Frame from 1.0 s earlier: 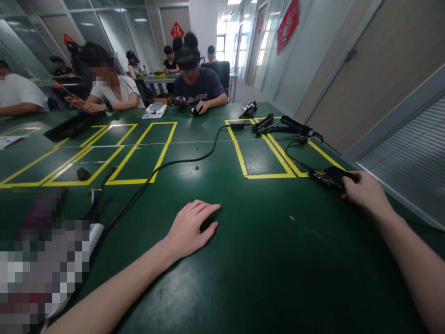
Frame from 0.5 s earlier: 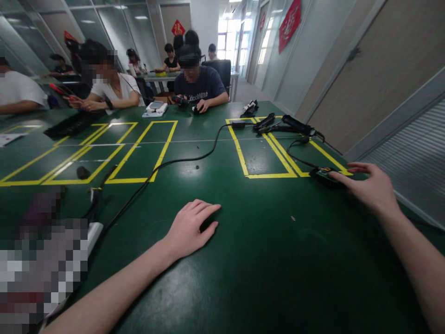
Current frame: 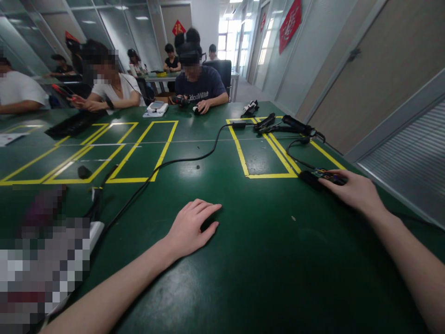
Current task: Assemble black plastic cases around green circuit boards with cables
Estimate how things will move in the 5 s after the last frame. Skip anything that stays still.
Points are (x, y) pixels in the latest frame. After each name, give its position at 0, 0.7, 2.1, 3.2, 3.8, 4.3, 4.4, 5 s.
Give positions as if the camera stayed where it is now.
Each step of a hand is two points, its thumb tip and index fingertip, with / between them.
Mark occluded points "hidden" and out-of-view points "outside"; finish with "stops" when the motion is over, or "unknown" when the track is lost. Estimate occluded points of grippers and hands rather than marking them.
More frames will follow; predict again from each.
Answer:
green circuit board with power cable: (327, 175) (278, 194) (276, 193) (226, 225) (222, 215) (224, 211) stops
black plastic case base: (310, 180) (225, 226) (227, 248) (225, 247) (226, 237) stops
black plastic case lid: hidden (234, 204) (223, 204) (225, 207) (223, 198) stops
left hand: (215, 221)/(222, 207) (216, 224)/(229, 222) (225, 238)/(225, 199) (214, 225)/(209, 227) (211, 212)/(214, 197) (210, 211)/(213, 201) (208, 210)/(211, 207) (205, 208)/(206, 211)
right hand: (316, 178)/(322, 176) (276, 200)/(271, 190) (274, 199)/(268, 189) (249, 222)/(239, 211) (243, 243)/(231, 238) (250, 210)/(248, 212) stops

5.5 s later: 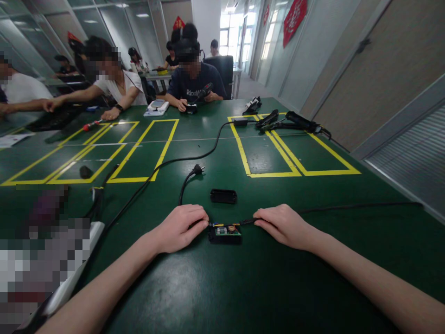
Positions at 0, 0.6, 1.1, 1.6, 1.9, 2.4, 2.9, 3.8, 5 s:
black plastic case base: (225, 238) (225, 238) (225, 238) (227, 238) (229, 229) (229, 228) (228, 229) (228, 229) (230, 235)
black plastic case lid: (223, 196) (223, 196) (223, 196) (223, 196) (223, 196) (223, 196) (223, 196) (223, 196) (228, 220)
left hand: (208, 220)/(204, 231) (205, 227)/(205, 231) (207, 230)/(207, 235) (206, 233)/(206, 237) (209, 227)/(209, 230) (209, 227)/(211, 229) (210, 228)/(215, 229) (211, 232)/(214, 235) (219, 239)/(225, 214)
right hand: (254, 221)/(252, 225) (253, 225)/(252, 227) (249, 229)/(250, 232) (249, 229)/(243, 228) (248, 222)/(243, 222) (247, 226)/(243, 224) (244, 230)/(242, 226) (245, 230)/(243, 228) (249, 221)/(250, 225)

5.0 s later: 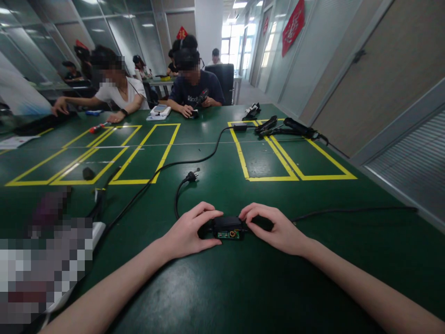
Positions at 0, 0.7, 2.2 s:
black plastic case lid: (227, 223) (230, 229) (229, 234)
left hand: (218, 242)/(224, 217) (219, 240)/(218, 233) (233, 242)/(219, 237)
right hand: (247, 223)/(249, 228) (245, 239)/(240, 229) (244, 241)/(234, 233)

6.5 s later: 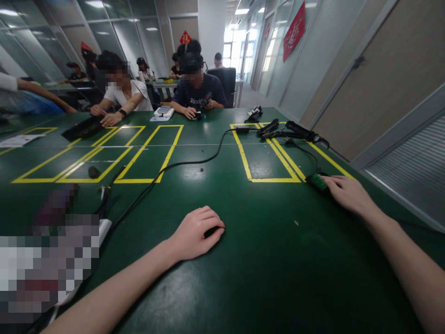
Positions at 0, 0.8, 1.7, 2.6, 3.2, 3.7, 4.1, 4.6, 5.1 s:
green circuit board with power cable: hidden (251, 264) (246, 239) (244, 232) (243, 229) (239, 220) stops
black plastic case base: hidden (251, 269) (250, 252) (250, 252) (250, 252) (250, 252) (243, 243) stops
black plastic case lid: hidden (251, 235) (239, 207) stops
left hand: (223, 229)/(225, 233) (234, 254)/(234, 243) (231, 247)/(221, 236) (230, 244)/(220, 230) (225, 230)/(221, 226) (218, 220)/(219, 219) (217, 219)/(219, 220) (217, 219)/(218, 219) (225, 228)/(227, 208)

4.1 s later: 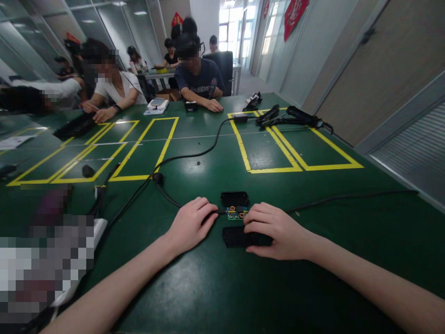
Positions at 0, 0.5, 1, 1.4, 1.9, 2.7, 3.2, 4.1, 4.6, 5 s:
green circuit board with power cable: (237, 213) (237, 212) (238, 211) (238, 211) (238, 211) (237, 210) (237, 209) (242, 236) (244, 242) (239, 226)
black plastic case base: (242, 237) (241, 234) (241, 235) (241, 235) (242, 234) (243, 233) (240, 234) (241, 246) (241, 246) (240, 231)
left hand: (216, 213)/(217, 213) (216, 213)/(217, 213) (224, 222)/(226, 201) (224, 222)/(225, 198) (225, 224)/(225, 196) (227, 229)/(225, 195) (222, 221)/(223, 196) (215, 229)/(221, 230) (217, 235)/(222, 237) (214, 224)/(218, 224)
right hand: (246, 248)/(246, 239) (249, 239)/(248, 229) (252, 220)/(248, 211) (252, 225)/(249, 209) (250, 221)/(246, 205) (255, 209)/(249, 210) (255, 208)/(247, 209) (261, 228)/(257, 234) (260, 228)/(259, 235) (257, 220)/(254, 225)

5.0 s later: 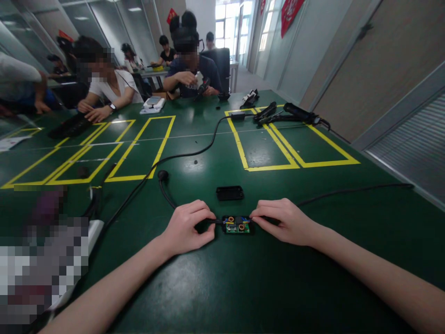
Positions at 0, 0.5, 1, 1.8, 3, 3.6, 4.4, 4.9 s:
black plastic case lid: (229, 193) (229, 193) (229, 193) (235, 201) (237, 215) (237, 216) stops
left hand: (211, 223)/(216, 223) (214, 220)/(217, 220) (217, 218)/(221, 210) (226, 228)/(226, 197) (221, 224)/(227, 217) (221, 224)/(228, 215) (223, 229)/(230, 212) (225, 228)/(229, 214)
right hand: (254, 218)/(252, 223) (253, 210)/(257, 221) (253, 212)/(256, 219) (249, 203)/(249, 201) (255, 224)/(244, 213) (252, 228)/(240, 215) (247, 220)/(249, 219) (248, 232)/(269, 248)

